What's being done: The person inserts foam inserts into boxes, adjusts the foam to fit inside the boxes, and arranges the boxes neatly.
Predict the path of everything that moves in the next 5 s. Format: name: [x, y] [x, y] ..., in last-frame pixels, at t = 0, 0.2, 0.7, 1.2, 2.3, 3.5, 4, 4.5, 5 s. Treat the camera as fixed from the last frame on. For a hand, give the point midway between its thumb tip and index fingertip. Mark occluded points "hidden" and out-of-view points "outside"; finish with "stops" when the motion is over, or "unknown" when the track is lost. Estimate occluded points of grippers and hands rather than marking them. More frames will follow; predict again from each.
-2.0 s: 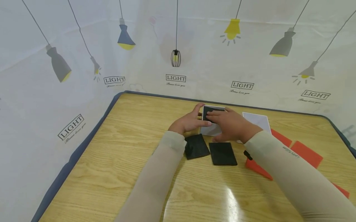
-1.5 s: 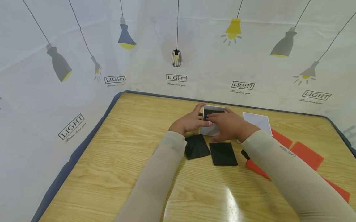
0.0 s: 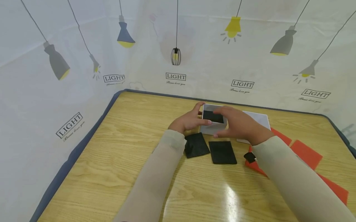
right hand: [212, 124] [214, 125] [219, 135] [221, 142] [225, 150] [224, 152] [224, 153] [225, 153] [227, 149]

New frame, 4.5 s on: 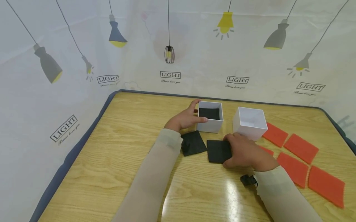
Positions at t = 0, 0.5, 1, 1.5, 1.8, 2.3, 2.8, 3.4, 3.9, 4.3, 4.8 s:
black foam square: [219, 152] [221, 149] [221, 149] [222, 147] [222, 147] [220, 143] [219, 137] [217, 121] [216, 110] [214, 107] [212, 107]
right hand: [222, 150] [224, 146] [223, 146] [223, 145] [223, 145] [221, 142] [221, 135] [220, 122] [218, 112] [216, 108] [214, 107]

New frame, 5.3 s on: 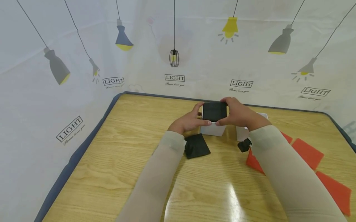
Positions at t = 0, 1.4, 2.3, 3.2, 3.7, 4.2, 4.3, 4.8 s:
right hand: [217, 112] [216, 125] [211, 128] [212, 128] [212, 129] [208, 124] [208, 124] [205, 135]

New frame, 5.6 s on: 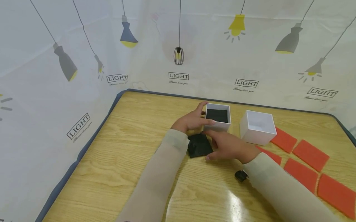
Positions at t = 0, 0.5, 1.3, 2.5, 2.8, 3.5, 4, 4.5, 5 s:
black foam square: [200, 146] [200, 146] [199, 146] [200, 148] [202, 148] [213, 144] [217, 134] [219, 121] [220, 110]
right hand: [202, 144] [201, 142] [202, 145] [204, 145] [205, 146] [216, 143] [222, 133] [223, 121] [223, 112]

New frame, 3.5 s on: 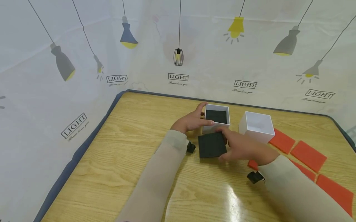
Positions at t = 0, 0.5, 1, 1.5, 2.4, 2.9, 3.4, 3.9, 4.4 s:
black foam square: [212, 145] [216, 135] [218, 122] [219, 111] [218, 111] [218, 113] stops
right hand: [215, 143] [221, 134] [223, 121] [223, 112] [221, 113] [221, 113] [221, 123] [219, 126] [217, 127]

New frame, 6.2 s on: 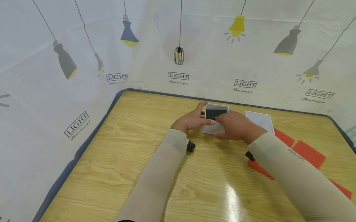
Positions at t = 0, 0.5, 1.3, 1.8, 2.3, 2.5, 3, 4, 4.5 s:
left hand: [209, 111] [210, 111] [210, 111] [210, 110] [208, 102] [211, 98] [252, 107] [255, 116] [252, 118]
right hand: [215, 128] [214, 128] [214, 125] [232, 130] [254, 145] [258, 149] [268, 151] [271, 156] [270, 161]

